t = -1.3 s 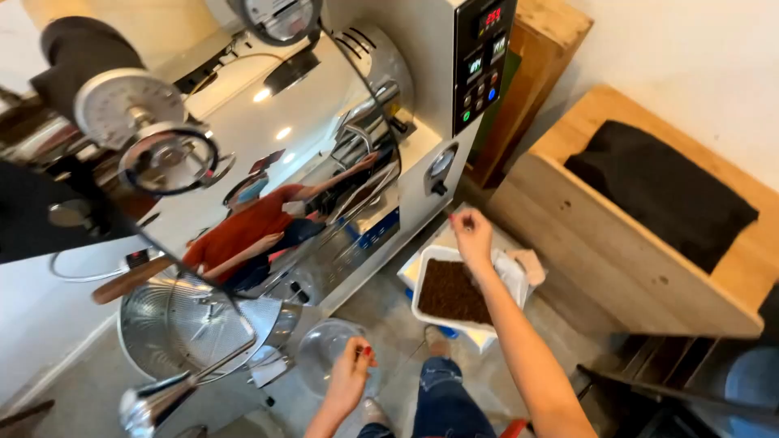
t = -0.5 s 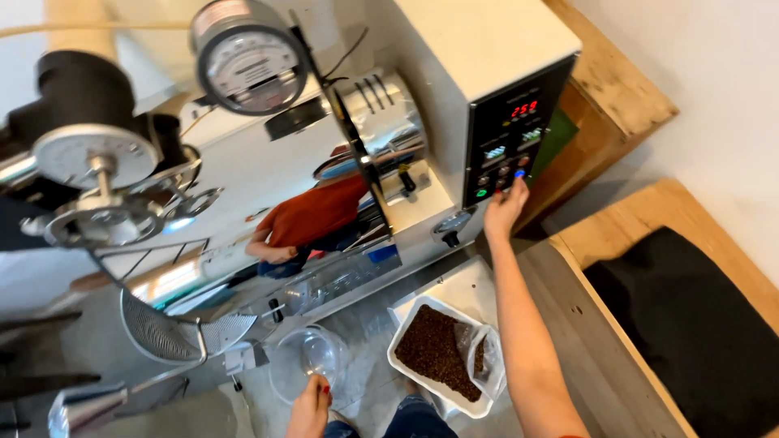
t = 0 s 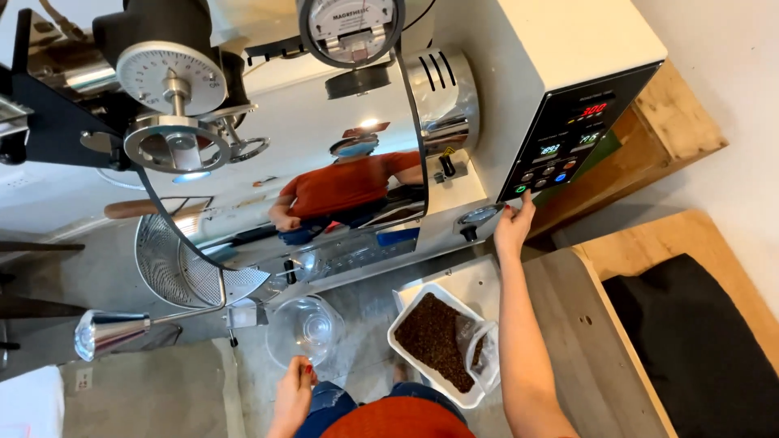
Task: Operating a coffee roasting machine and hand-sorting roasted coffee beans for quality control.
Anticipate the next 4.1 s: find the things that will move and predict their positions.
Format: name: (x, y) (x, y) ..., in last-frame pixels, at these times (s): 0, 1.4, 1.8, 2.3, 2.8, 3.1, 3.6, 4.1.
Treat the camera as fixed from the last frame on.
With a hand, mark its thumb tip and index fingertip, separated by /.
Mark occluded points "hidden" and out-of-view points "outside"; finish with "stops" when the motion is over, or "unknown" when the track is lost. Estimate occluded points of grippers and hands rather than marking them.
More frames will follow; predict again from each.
left hand: (305, 369)/(310, 367) outside outside/(190, 437) (238, 435)/outside (338, 362)/(333, 369) (381, 370)/(373, 374) (349, 367)/(347, 372) outside
right hand: (512, 207)/(530, 189) (208, 335)/(195, 326) (239, 377)/(232, 367) (303, 342)/(303, 323) (517, 205)/(541, 187) (518, 195)/(538, 180) (481, 236)/(487, 227) (253, 387)/(255, 388)

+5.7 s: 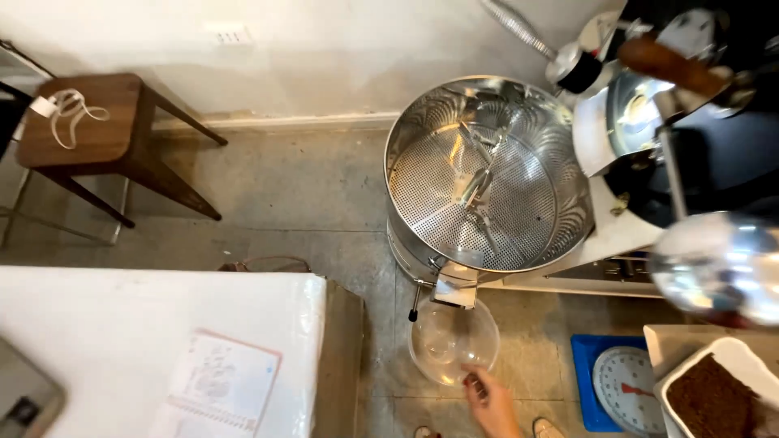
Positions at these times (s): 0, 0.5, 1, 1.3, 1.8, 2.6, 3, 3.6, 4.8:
roaster door lever with chrome knob: (718, 268) (699, 257) outside outside outside outside outside outside outside
right hand: (472, 382)/(463, 368) (651, 275)/(650, 252) outside outside outside outside outside outside outside

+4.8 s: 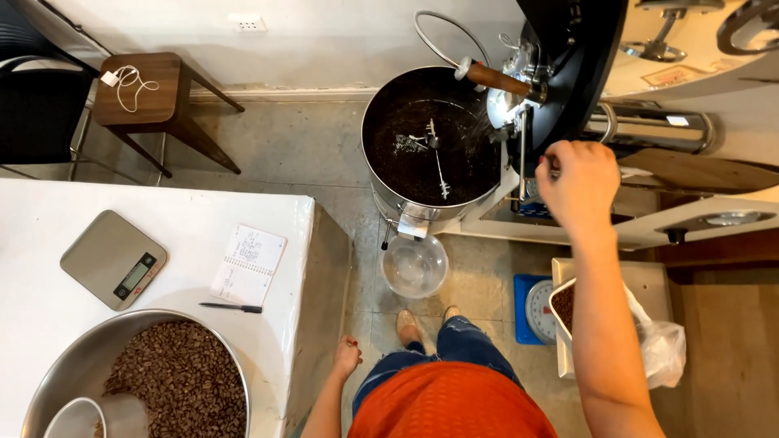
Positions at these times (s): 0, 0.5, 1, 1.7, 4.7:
roaster door lever with chrome knob: (567, 170) (591, 177) stops
left hand: (354, 352)/(358, 342) (375, 317)/(377, 312) (364, 309)/(366, 304) (376, 312)/(380, 312) outside
right hand: (540, 158)/(543, 155) (480, 75)/(473, 100) (464, 47)/(451, 58) (424, 270)/(422, 276) outside/(639, 432)

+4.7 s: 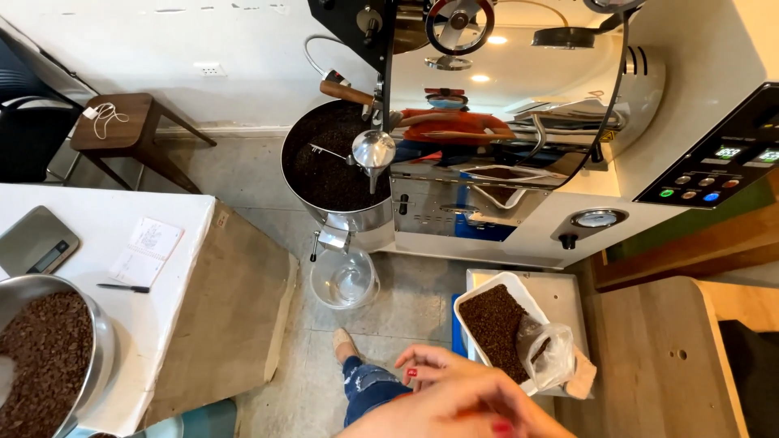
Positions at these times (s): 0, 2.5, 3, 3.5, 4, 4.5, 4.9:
right hand: (407, 373)/(399, 371) (436, 394)/(431, 397) (432, 394)/(427, 392) (441, 387)/(433, 389) (427, 377)/(426, 376) (313, 391)/(314, 389) (223, 396)/(228, 393)

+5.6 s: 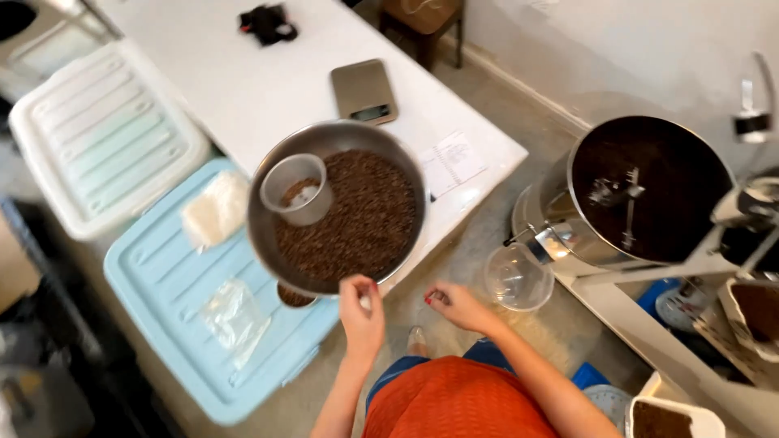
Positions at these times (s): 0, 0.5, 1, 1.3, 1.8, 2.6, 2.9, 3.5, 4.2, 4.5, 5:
large steel bowl of roasted coffee beans: (337, 208) (337, 208) (337, 208) (337, 208) (337, 208) (337, 208) (337, 208) (337, 208) (338, 203) (351, 224) (370, 254)
left hand: (375, 286)/(376, 286) (571, 348)/(586, 333) (741, 432)/(746, 426) (751, 428)/(755, 424) (755, 435)/(759, 433) (725, 425)/(729, 422) (681, 400)/(686, 397) (486, 348)/(491, 347) (340, 282)/(305, 275) (353, 313)/(324, 299) (357, 347)/(329, 329)
right hand: (432, 302)/(427, 300) (588, 349)/(585, 341) outside outside outside outside outside (575, 386)/(562, 373) (432, 249)/(423, 238) (428, 195)/(424, 175) (401, 255)/(396, 257)

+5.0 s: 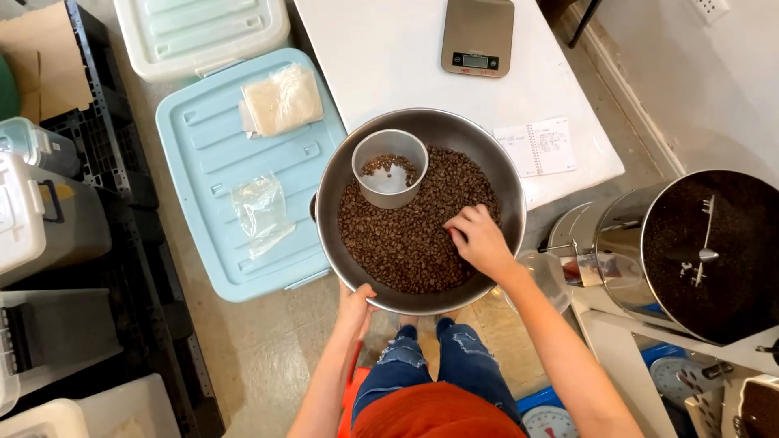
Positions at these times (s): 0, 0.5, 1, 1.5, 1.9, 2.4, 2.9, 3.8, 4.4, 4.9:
large steel bowl of roasted coffee beans: (420, 212) (423, 206) (424, 191) (428, 182) (439, 189) (447, 191) stops
left hand: (373, 294)/(351, 265) (374, 293)/(350, 261) (390, 278)/(366, 249) (410, 263)/(389, 239) (409, 261)/(392, 240) (407, 258)/(392, 236) (406, 255)/(388, 228) (406, 256)/(388, 228) (404, 257)/(390, 231) (402, 247)/(396, 238)
right hand: (455, 227)/(449, 227) (444, 228)/(443, 229) (494, 209)/(481, 199) (482, 190)/(471, 186) (453, 181)/(449, 175) (457, 180)/(455, 183) (451, 178)/(447, 172) (421, 193)/(413, 195) (457, 200)/(445, 207) (476, 176)/(475, 173)

